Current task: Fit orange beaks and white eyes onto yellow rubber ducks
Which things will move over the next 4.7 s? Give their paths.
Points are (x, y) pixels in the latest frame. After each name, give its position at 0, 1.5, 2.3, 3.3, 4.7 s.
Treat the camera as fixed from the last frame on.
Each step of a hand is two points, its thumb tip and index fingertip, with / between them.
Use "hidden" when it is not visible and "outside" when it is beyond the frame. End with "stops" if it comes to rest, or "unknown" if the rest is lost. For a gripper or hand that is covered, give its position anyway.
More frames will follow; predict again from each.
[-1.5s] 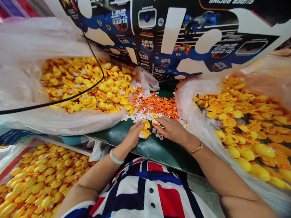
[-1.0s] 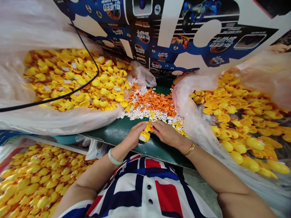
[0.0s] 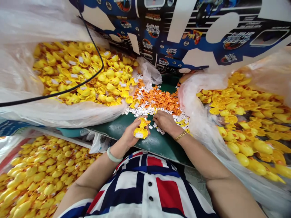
yellow duck half with white insert: (141, 129) (153, 122) (153, 121) (151, 131) (154, 133)
plain yellow duck half: hidden hidden (180, 139) (156, 131) (156, 132)
orange duck beak: (148, 122) (159, 116) (159, 115) hidden hidden
left hand: (141, 120)/(146, 117) (154, 112)/(156, 111) (154, 110)/(158, 112) (149, 115)/(161, 122) (155, 140)/(157, 126)
right hand: (154, 119)/(155, 120) (225, 117)/(221, 119) (188, 127)/(189, 136) (156, 139)/(152, 128) (152, 138)/(154, 129)

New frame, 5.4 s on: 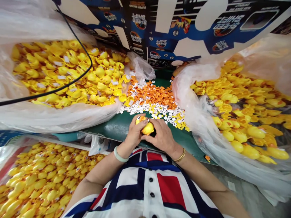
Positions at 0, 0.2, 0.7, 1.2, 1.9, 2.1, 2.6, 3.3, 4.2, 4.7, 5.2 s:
yellow duck half with white insert: (145, 127) (145, 126) (141, 125) (140, 131) hidden hidden hidden hidden hidden hidden hidden
plain yellow duck half: (148, 128) (148, 127) (143, 125) (142, 131) hidden hidden hidden hidden hidden hidden hidden
orange duck beak: hidden hidden hidden hidden hidden hidden hidden (149, 117) (144, 121) (144, 121) (149, 118)
left hand: (147, 121)/(144, 115) (145, 117)/(144, 114) (140, 110)/(143, 115) (144, 116)/(144, 118) (66, 146)/(61, 144) (97, 128)/(99, 125) (143, 101)/(141, 100) (152, 119)/(152, 115) (146, 123)/(145, 119) (146, 124)/(145, 120) (134, 110)/(130, 106)
right hand: (143, 136)/(147, 122) (144, 133)/(148, 121) (144, 132)/(144, 122) (143, 137)/(142, 130) (148, 120)/(149, 121) (146, 121)/(149, 122) (146, 123)/(144, 122) (155, 116)/(151, 115) (147, 121)/(145, 121) (147, 121)/(145, 120) (149, 121)/(148, 114)

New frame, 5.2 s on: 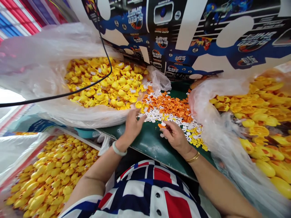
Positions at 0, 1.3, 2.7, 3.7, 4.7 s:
yellow duck half with white insert: (139, 106) (153, 133) (145, 138) (156, 130) (163, 128)
orange duck beak: (161, 126) (166, 130) (153, 132) (161, 124) (167, 123)
left hand: (147, 116)/(144, 112) (154, 123)/(157, 127) (147, 129)/(152, 124) (157, 119)/(159, 119) (165, 119)/(166, 118)
right hand: (161, 129)/(160, 122) (166, 134)/(164, 126) (160, 122)/(157, 122) (161, 141)/(158, 140) (249, 126)/(260, 120)

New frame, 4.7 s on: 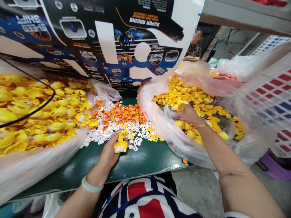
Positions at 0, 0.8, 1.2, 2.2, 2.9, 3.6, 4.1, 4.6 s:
yellow duck half with white insert: (121, 143) (113, 152) (109, 155) (112, 160) (113, 160) (112, 157) (111, 160) (103, 173)
plain yellow duck half: hidden (143, 167) (138, 166) (116, 156) (114, 157) (115, 155) (114, 160) (105, 170)
orange duck beak: (125, 135) (118, 142) (114, 145) hidden hidden (111, 148) hidden hidden
left hand: (120, 133)/(122, 130) (107, 141)/(115, 139) (99, 142)/(113, 142) (104, 144)/(119, 144) (116, 155)/(118, 143) (116, 159)/(112, 143) (114, 148)/(113, 147) (104, 154)/(107, 150)
right hand: (177, 112)/(180, 106) (150, 177)/(141, 163) (143, 177)/(138, 167) (119, 167)/(118, 161) (118, 166)/(117, 151) (114, 169)/(115, 147) (110, 169)/(116, 154) (107, 178)/(108, 167)

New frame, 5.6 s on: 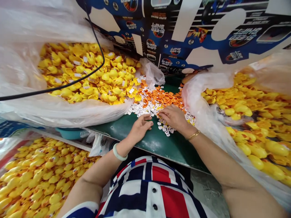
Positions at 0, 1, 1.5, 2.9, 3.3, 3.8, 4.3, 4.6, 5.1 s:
yellow duck half with white insert: (134, 94) (134, 94) (134, 94) hidden (170, 130) (161, 134) (162, 139) (161, 143) (159, 147)
orange duck beak: hidden (150, 127) (151, 129) (165, 116) (173, 113) (171, 123) (169, 135) (167, 137) (167, 141)
white eye piece: hidden hidden (153, 125) (167, 114) (175, 110) (173, 120) hidden hidden hidden
left hand: (153, 123)/(151, 117) (150, 126)/(151, 123) (151, 127)/(151, 124) (135, 96)/(137, 90) (171, 133)/(167, 125) (166, 134)/(165, 128) (167, 140)/(166, 132) (163, 134)/(165, 132) (162, 137)/(166, 136)
right hand: (159, 114)/(159, 115) (160, 127)/(160, 127) (153, 125)/(152, 126) (166, 119)/(164, 113) (175, 115)/(171, 108) (172, 126)/(168, 119) (168, 138)/(165, 135) (168, 140)/(162, 130) (167, 146)/(162, 134)

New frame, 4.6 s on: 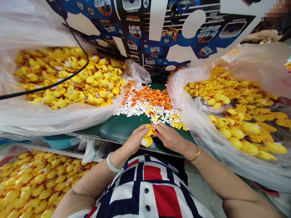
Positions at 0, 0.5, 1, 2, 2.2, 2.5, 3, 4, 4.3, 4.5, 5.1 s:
yellow duck half with white insert: (148, 137) (146, 140) (136, 127) (145, 122) (144, 122) (145, 122) (146, 124) (148, 125) (146, 125) (146, 126) (139, 128)
orange duck beak: (154, 130) (154, 134) (144, 121) (149, 116) (148, 116) (150, 116) (151, 117) (152, 118) (151, 119) (152, 119) (144, 121)
plain yellow duck half: hidden hidden hidden hidden hidden hidden hidden hidden hidden (197, 92) (170, 132)
left hand: (150, 128)/(152, 126) (149, 131)/(153, 130) (136, 116)/(142, 114) (142, 112)/(145, 115) (142, 112)/(146, 115) (143, 113)/(147, 113) (145, 114)/(148, 114) (150, 116)/(150, 114) (148, 116)/(149, 115) (148, 117)/(149, 115) (137, 116)/(142, 117)
right hand: (155, 133)/(149, 125) (155, 139)/(149, 128) (152, 120)/(152, 121) (151, 136)/(145, 132) (154, 133)/(148, 128) (194, 95)/(190, 96) (193, 91)/(193, 91) (185, 91)/(183, 85) unknown

